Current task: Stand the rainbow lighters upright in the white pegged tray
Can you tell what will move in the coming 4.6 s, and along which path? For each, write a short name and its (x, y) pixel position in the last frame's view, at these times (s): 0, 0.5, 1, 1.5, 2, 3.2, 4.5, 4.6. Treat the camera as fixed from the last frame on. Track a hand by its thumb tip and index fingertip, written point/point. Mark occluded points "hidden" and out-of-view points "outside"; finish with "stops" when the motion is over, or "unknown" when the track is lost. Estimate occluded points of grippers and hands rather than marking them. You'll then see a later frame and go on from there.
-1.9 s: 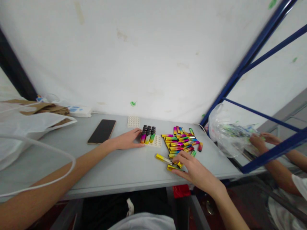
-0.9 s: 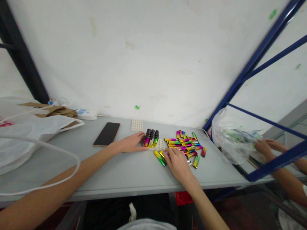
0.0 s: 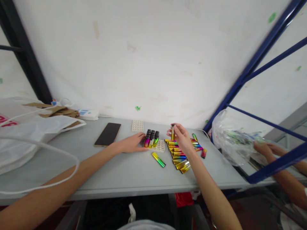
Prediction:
silver and gold lighter: (173, 133) (169, 139) (167, 136) (158, 143) (153, 143) stops
magenta and gold lighter: hidden hidden hidden hidden hidden (175, 129) (161, 136) (160, 137)
right hand: (174, 127)/(172, 126) (164, 135)/(170, 143) (164, 135)/(166, 140) (157, 142)/(160, 147) (166, 132)/(168, 140) (170, 127)/(173, 127) (160, 133)/(161, 133) (159, 134)/(160, 134)

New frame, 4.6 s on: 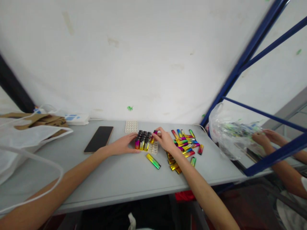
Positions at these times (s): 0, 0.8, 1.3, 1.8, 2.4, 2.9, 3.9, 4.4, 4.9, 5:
green and gold lighter: (153, 161) (153, 161) (153, 161) (153, 153) (155, 139) (162, 130) (154, 138) stops
right hand: (152, 134)/(154, 134) (152, 136)/(154, 135) (153, 137)/(155, 134) (149, 156)/(148, 155) (151, 131)/(156, 141) (156, 125)/(161, 134) (151, 140)/(154, 143) (170, 126)/(170, 129) (182, 132)/(183, 130) (181, 132)/(182, 130)

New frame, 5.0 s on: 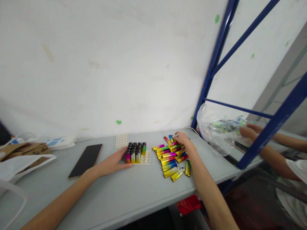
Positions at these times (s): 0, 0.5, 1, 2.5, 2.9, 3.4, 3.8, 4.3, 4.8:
silver and gold lighter: (176, 137) (172, 130) (156, 132) (143, 152) stops
magenta and gold lighter: hidden hidden hidden hidden hidden (162, 144) (161, 135) (155, 135) (152, 141)
right hand: (174, 138)/(175, 135) (171, 127)/(170, 128) (151, 130)/(156, 138) (150, 144)/(158, 150) (166, 142)/(167, 139) (159, 146)/(161, 146) (161, 131)/(163, 134) (152, 131)/(156, 138) (150, 141)/(149, 146)

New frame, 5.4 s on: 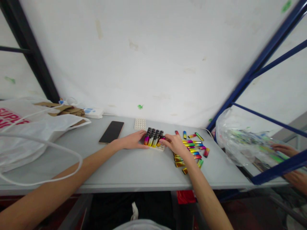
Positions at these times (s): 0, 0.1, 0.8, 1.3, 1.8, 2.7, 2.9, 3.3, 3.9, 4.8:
red and gold lighter: (177, 134) (177, 134) (176, 130) (176, 128) (170, 131) (165, 139) (164, 141) (160, 143) stops
blue and gold lighter: (185, 135) (185, 135) (185, 135) (185, 135) (185, 135) (185, 135) (185, 135) (185, 135) (184, 134) (171, 128)
right hand: (159, 140)/(164, 144) (159, 140)/(163, 144) (173, 129)/(174, 132) (173, 127)/(174, 125) (168, 126)/(169, 133) (162, 136)/(167, 143) (161, 139)/(165, 145) (156, 143)/(163, 147) (184, 130)/(185, 129) (170, 123)/(169, 126)

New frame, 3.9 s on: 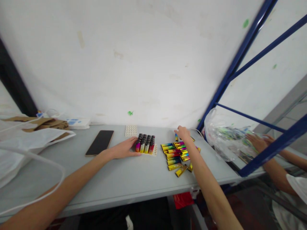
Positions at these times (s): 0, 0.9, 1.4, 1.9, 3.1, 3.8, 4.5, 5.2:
blue and gold lighter: (177, 137) (161, 133) (161, 137) (157, 137) (155, 142) stops
blue and gold lighter: hidden hidden hidden hidden hidden hidden (167, 143) (167, 136)
right hand: (176, 133)/(177, 132) (160, 128)/(160, 131) (160, 130)/(161, 140) (155, 134)/(155, 136) (153, 142)/(157, 141) (168, 136)/(167, 135) (167, 144)/(166, 144) (165, 129)/(164, 136)

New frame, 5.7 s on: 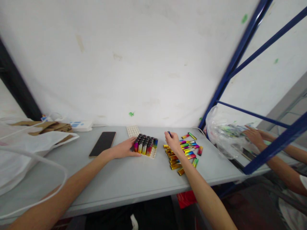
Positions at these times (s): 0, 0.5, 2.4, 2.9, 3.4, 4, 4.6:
blue and gold lighter: (166, 135) (164, 136) (155, 145) stops
red and gold lighter: (185, 136) (185, 136) (185, 136) (173, 126) (162, 135) (168, 133) (157, 147)

